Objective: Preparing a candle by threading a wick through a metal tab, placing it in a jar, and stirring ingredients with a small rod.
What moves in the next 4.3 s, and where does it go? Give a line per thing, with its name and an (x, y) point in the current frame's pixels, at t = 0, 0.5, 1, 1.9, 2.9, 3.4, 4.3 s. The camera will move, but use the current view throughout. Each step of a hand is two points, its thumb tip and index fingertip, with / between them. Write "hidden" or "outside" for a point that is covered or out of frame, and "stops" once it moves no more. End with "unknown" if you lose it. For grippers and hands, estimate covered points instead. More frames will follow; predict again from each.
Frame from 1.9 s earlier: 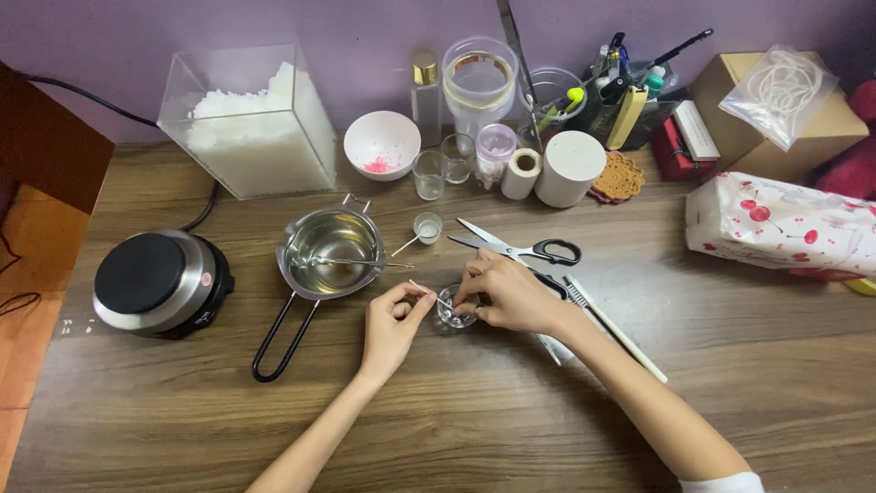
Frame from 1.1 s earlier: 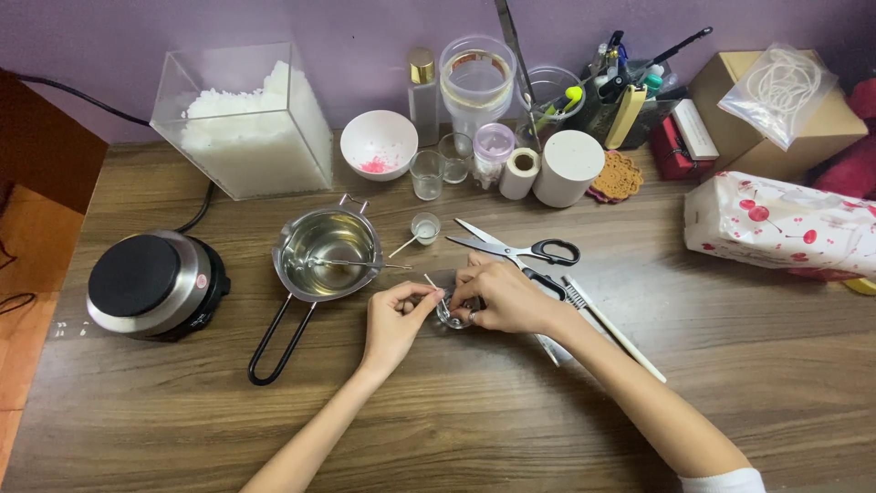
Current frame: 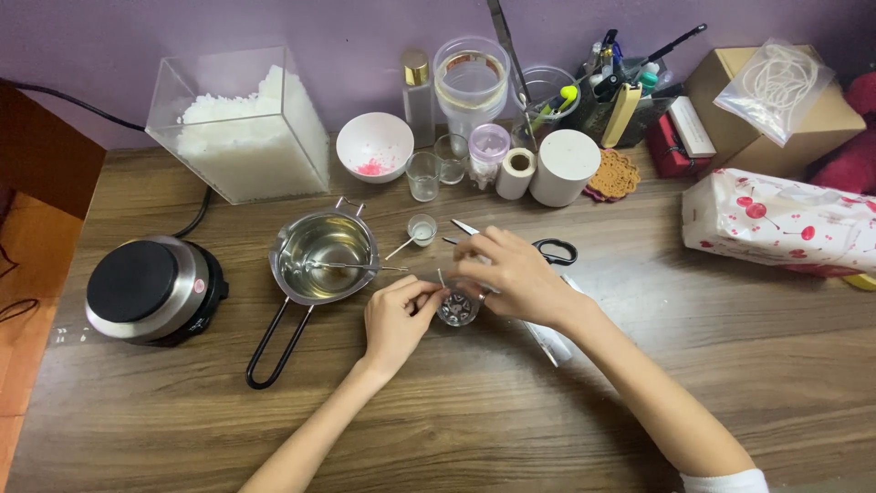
white candle wick with metal tab: (445, 290) (454, 296) (455, 298) (455, 303) hidden hidden (460, 310)
left hand: (438, 293)/(444, 289) (448, 300)/(446, 298) (452, 310)/(447, 309) (451, 314)/(442, 313) (447, 313)/(442, 314) (450, 317)/(444, 314) (445, 309)/(443, 311)
right hand: (471, 286)/(456, 277) (458, 287)/(464, 283) (476, 277)/(463, 282) (461, 297)/(470, 294) (472, 309)/(470, 301) (479, 306)/(477, 295) (475, 302)/(488, 310)

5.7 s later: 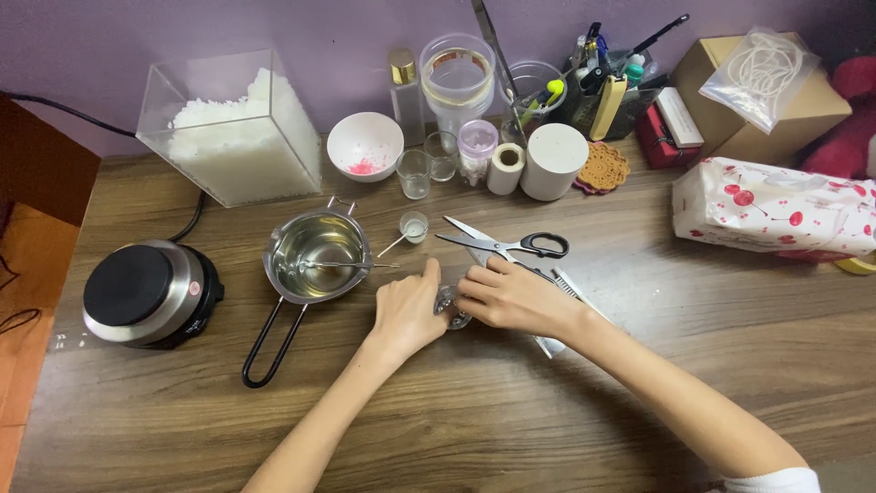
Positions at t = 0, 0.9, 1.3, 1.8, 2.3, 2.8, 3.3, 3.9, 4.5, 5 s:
left hand: (449, 313)/(433, 286) (442, 313)/(435, 296) (441, 310)/(434, 295) (439, 310)/(437, 295) (434, 306)/(438, 294) stops
right hand: (466, 299)/(476, 302) (465, 304)/(471, 305) (464, 305)/(470, 305) (465, 303)/(469, 305) (462, 302)/(465, 303) (467, 303)/(467, 302) (462, 306)/(466, 308) (460, 304)/(467, 312) stops

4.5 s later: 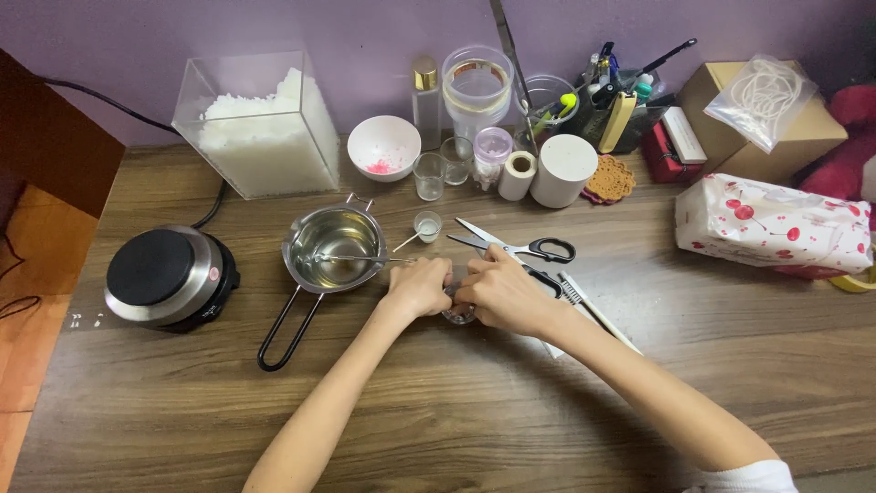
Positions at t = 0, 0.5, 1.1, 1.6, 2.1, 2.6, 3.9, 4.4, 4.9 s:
left hand: (445, 299)/(448, 291) (444, 299)/(443, 290) (445, 297)/(444, 277) (454, 305)/(448, 305) (450, 307)/(451, 304) (442, 305)/(446, 304) (440, 309)/(442, 313) (438, 310)/(440, 316) (438, 305)/(442, 308)
right hand: (471, 303)/(474, 309) (473, 307)/(473, 311) (464, 308)/(467, 306) (459, 306)/(461, 301) (467, 308)/(470, 303) (462, 308)/(464, 305) (458, 296)/(455, 280) stops

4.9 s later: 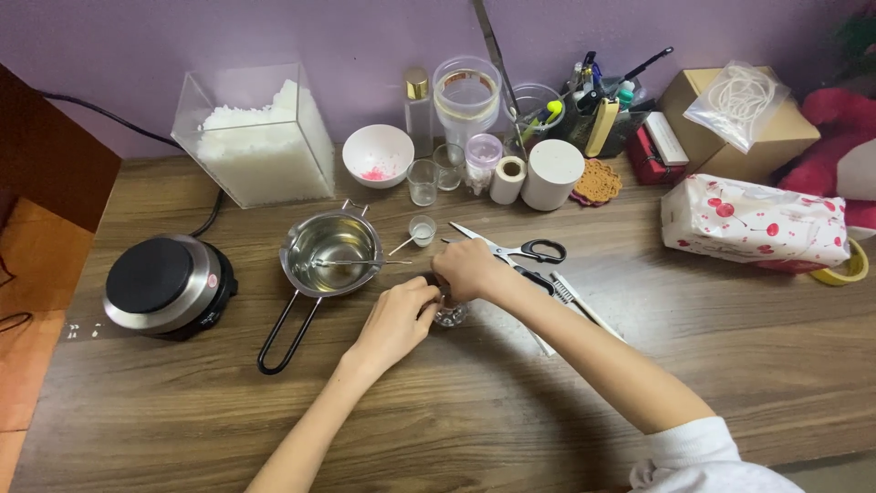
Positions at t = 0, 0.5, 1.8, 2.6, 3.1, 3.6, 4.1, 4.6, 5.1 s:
right hand: (451, 298)/(450, 282) (449, 303)/(446, 282) (445, 298)/(450, 275) (454, 290)/(455, 272) (462, 315)/(455, 299) (454, 321)/(455, 305) (452, 318)/(456, 307) (451, 306)/(446, 300) (444, 305)/(445, 299)

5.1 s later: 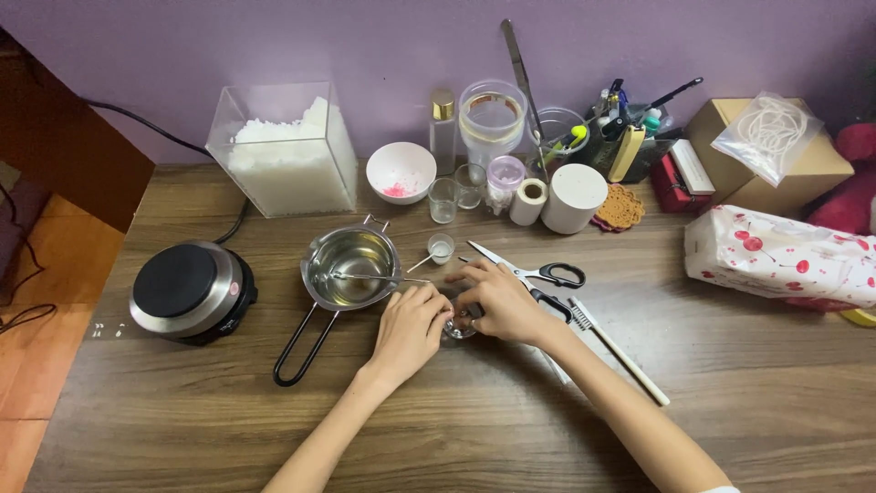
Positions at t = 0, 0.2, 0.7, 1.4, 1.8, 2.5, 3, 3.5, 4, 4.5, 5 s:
left hand: (450, 315)/(448, 317) (452, 317)/(449, 319) (456, 320)/(451, 322) (454, 319)/(452, 313) (452, 315)/(453, 317) (444, 329)/(424, 352) (459, 332)/(444, 299) (461, 356)/(457, 308) (454, 343)/(460, 327) (455, 336)/(455, 320) (457, 339)/(455, 305)
right hand: (460, 326)/(461, 319) (460, 325)/(463, 318) (463, 324)/(463, 317) (470, 317)/(466, 309) (470, 297)/(471, 294) (486, 326)/(478, 295) (466, 351)/(462, 297) (475, 353)/(476, 321) (480, 333)/(468, 303) (476, 333)/(472, 295) (498, 289)/(480, 262)

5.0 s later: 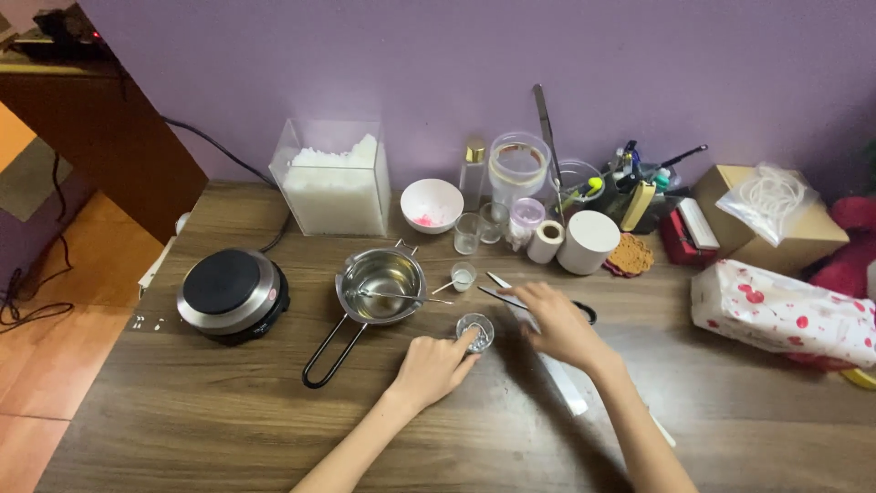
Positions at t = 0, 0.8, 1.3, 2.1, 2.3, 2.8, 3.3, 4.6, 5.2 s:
steel melting pot with black handle: (381, 286) (381, 286) (381, 284) (373, 297) (381, 302) (401, 302) (419, 307) (428, 307) (432, 308)
thin metal stirring rod: (407, 296) (407, 296) (406, 295) (443, 286) (455, 290) (499, 285) (507, 303) (526, 294) (524, 296)
left hand: (473, 362)/(474, 330) (385, 307)/(371, 325) (359, 335)/(363, 356) (369, 373)/(380, 378) (375, 379)/(389, 386) (391, 379)/(410, 386) (412, 383)/(427, 388) (422, 381)/(435, 386) (425, 380)/(437, 386)
right hand: (517, 317)/(502, 290) (476, 301)/(481, 295) (436, 309)/(440, 299) (481, 287)/(480, 287) (504, 289)/(502, 292) (542, 277)/(538, 282) (542, 286)/(538, 294) (558, 275)/(556, 289) (553, 277)/(548, 287)

